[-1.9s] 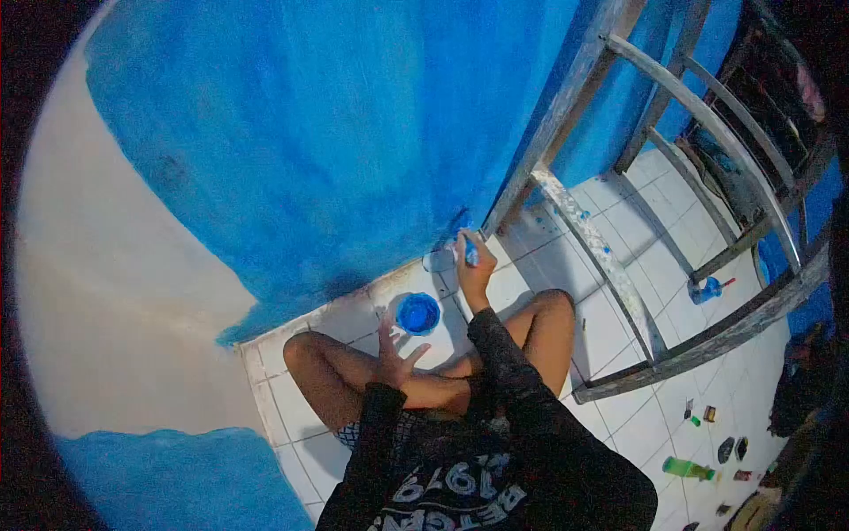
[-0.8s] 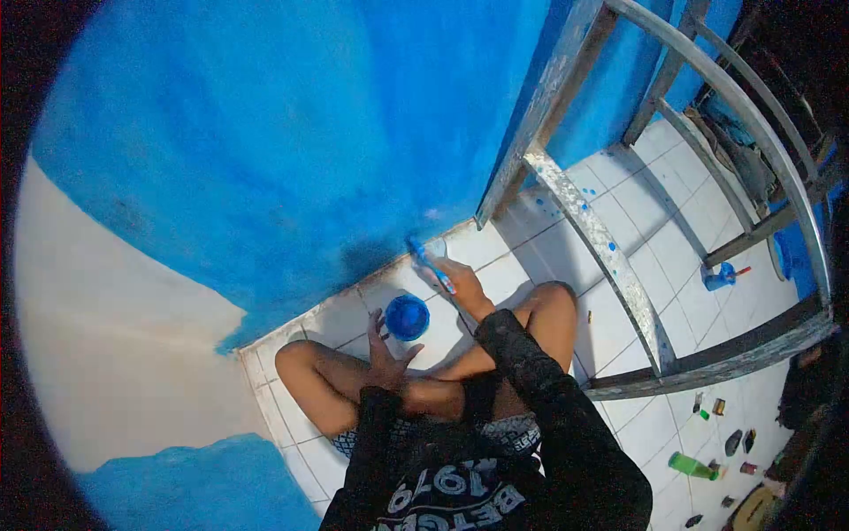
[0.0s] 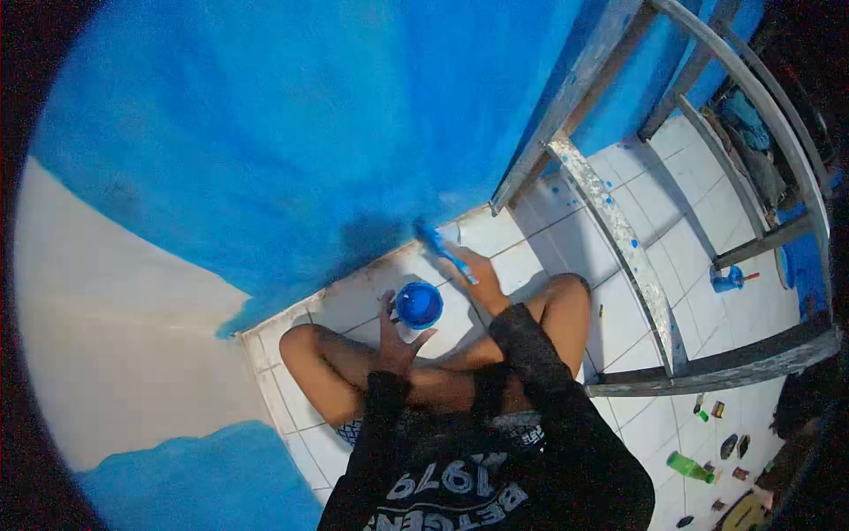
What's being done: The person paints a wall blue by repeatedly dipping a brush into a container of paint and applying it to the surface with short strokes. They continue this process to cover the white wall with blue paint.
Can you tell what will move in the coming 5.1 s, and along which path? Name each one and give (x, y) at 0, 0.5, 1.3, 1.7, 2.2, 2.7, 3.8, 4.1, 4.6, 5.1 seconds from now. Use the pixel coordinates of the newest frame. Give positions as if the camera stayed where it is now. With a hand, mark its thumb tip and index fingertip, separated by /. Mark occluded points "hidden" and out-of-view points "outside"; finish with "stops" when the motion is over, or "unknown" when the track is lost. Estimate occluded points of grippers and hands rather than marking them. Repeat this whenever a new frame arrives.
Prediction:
blue paintbrush: (442, 247) (426, 251) (406, 260) (461, 229) (469, 223) (451, 202) (445, 244) (416, 213) (428, 244) (413, 258)
cup of blue paint: (419, 304) (418, 305) (362, 334) (343, 336) (352, 328) (362, 329) stops
left hand: (433, 333)/(391, 296) (436, 325)/(394, 287) (394, 344)/(325, 322) (373, 346)/(299, 321) (380, 341)/(322, 313) (385, 343)/(339, 315) (388, 340)/(339, 314) (387, 339)/(343, 313) (371, 327)/(354, 306) (388, 344)/(349, 317)
right hand: (447, 266)/(447, 244) (430, 262)/(430, 241) (415, 278)/(413, 254) (461, 235)/(471, 221) (474, 238)/(479, 222) (466, 214)/(465, 197) (457, 249)/(448, 253) (440, 224)/(421, 225) (440, 251)/(430, 250) (421, 264)/(417, 262)

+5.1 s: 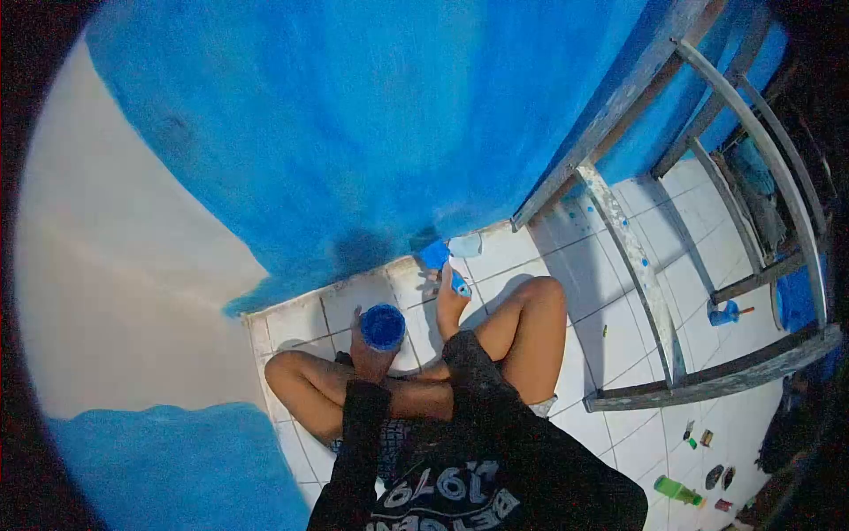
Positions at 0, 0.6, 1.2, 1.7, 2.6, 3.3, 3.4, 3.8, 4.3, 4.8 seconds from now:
blue paintbrush: (439, 259) (421, 248) (450, 213) (509, 219) (523, 235) (538, 222) (524, 234) (511, 222) (502, 237) (512, 219)
right hand: (446, 266)/(442, 264) (418, 272)/(424, 264) (465, 230)/(449, 226) (523, 228)/(521, 229) (530, 238)/(521, 251) (540, 232)/(540, 236) (534, 232)/(526, 245) (527, 225)/(518, 225) (513, 239)/(505, 249) (530, 229)/(514, 228)

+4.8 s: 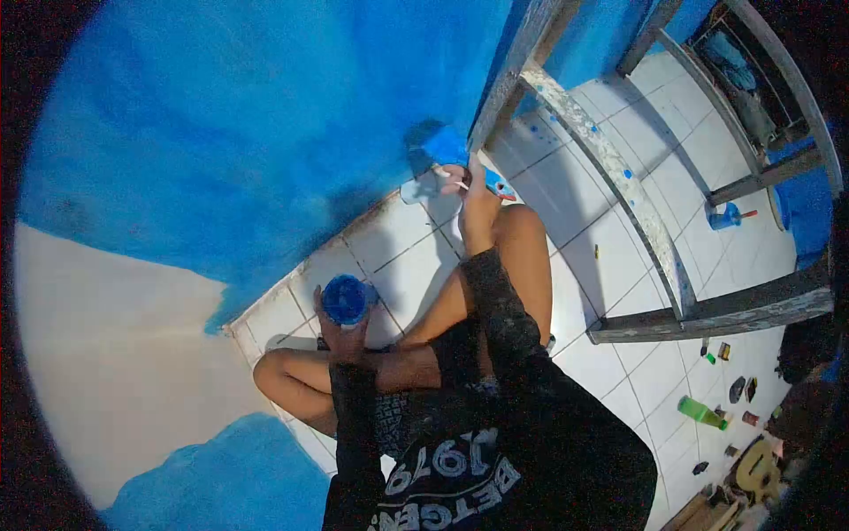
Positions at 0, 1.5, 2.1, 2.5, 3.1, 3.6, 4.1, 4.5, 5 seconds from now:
blue paintbrush: (452, 151) (373, 157) (390, 197) (348, 168) (375, 211) (175, 141) (310, 190) (275, 183) hidden
cup of blue paint: (345, 300) (347, 297) (350, 295) (346, 298) (339, 305) (338, 304) (337, 305) (336, 315) (339, 305)
left hand: (370, 310)/(321, 289) (361, 304)/(326, 283) (371, 303)/(329, 284) (367, 308)/(315, 290) (361, 312)/(310, 296) stops
right hand: (476, 158)/(458, 161) (394, 159)/(379, 169) (412, 207)/(398, 210) (368, 160)/(362, 168) (389, 219)/(387, 219) (192, 127)/(197, 147) (336, 199)/(331, 205) (284, 167)/(302, 173) unknown

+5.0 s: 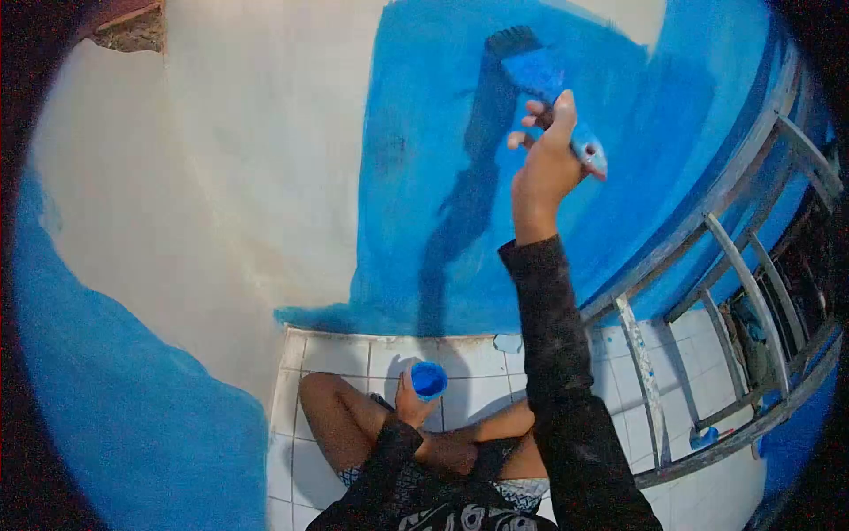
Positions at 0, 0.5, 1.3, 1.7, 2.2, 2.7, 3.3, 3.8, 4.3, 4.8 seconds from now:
blue paintbrush: (544, 86) (465, 297) (420, 185) (396, 259) (463, 142) (482, 256) (499, 225) (525, 239) (479, 299) (454, 371)
left hand: (439, 394)/(409, 362) (436, 397)/(406, 362) (437, 398)/(404, 363) (439, 397)/(406, 361) (440, 394)/(408, 359) (442, 393)/(415, 359) (448, 396)/(421, 359) (445, 399)/(417, 363) (457, 402)/(432, 354) (440, 399)/(415, 361)
right hand: (566, 99)/(540, 103) (481, 306)/(470, 307) (414, 229)/(403, 202) (401, 271)/(398, 259) (459, 183)/(455, 149) (506, 266)/(494, 236) (516, 249)/(519, 224) (552, 268)/(554, 234) (504, 307)/(500, 297) (500, 358)/(501, 348)

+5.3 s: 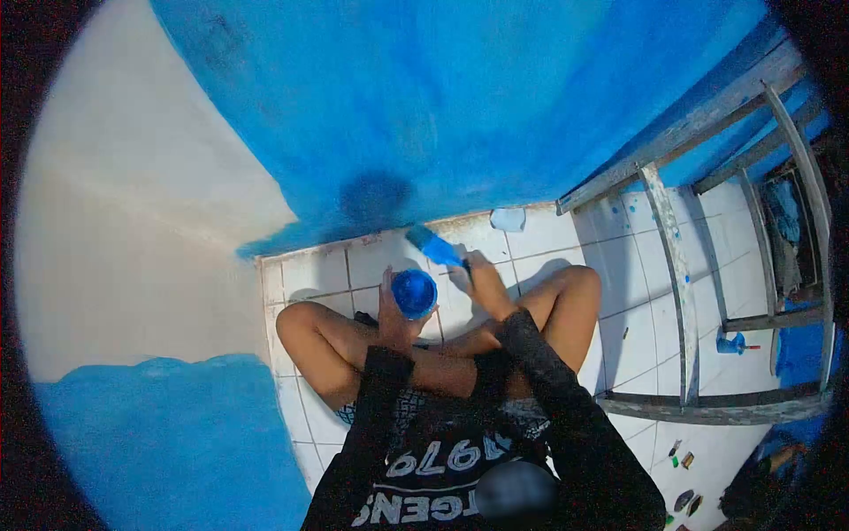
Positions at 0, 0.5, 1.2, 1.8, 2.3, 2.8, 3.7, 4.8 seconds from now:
blue paintbrush: (439, 248) (455, 180) (449, 158) (472, 241) (526, 182) (491, 162) (450, 166) (483, 88)
right hand: (455, 270)/(461, 257) (453, 213)/(454, 217) (456, 199)/(439, 213) (486, 265)/(495, 257) (558, 170)/(577, 163) (481, 180)/(487, 141) (463, 177)/(444, 146) (493, 114)/(487, 56)

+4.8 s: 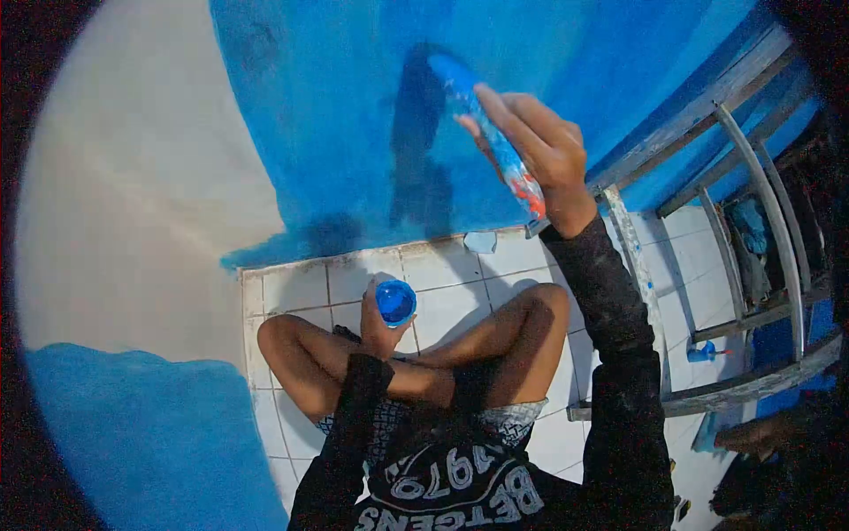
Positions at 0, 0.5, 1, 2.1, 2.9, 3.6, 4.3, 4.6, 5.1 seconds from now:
blue paintbrush: (475, 113) (429, 232) (457, 272) (435, 287) (393, 311) (394, 314) (385, 312) (391, 313) (393, 314)
small pale blue plastic container: (480, 242) (480, 242) (480, 242) (480, 242) (484, 243) (575, 418) hidden hidden hidden
left hand: (413, 316)/(375, 280) (412, 317)/(374, 279) (413, 318)/(372, 280) (446, 308)/(442, 295) (394, 331)/(395, 323) (397, 330)/(398, 325) stops
right hand: (480, 134)/(481, 89) (444, 254)/(432, 232) (471, 278)/(474, 277) (448, 309)/(444, 306) (484, 260)/(496, 246) (584, 422)/(588, 417) (563, 443)/(567, 444) (565, 444)/(569, 445) (572, 457)/(576, 459)

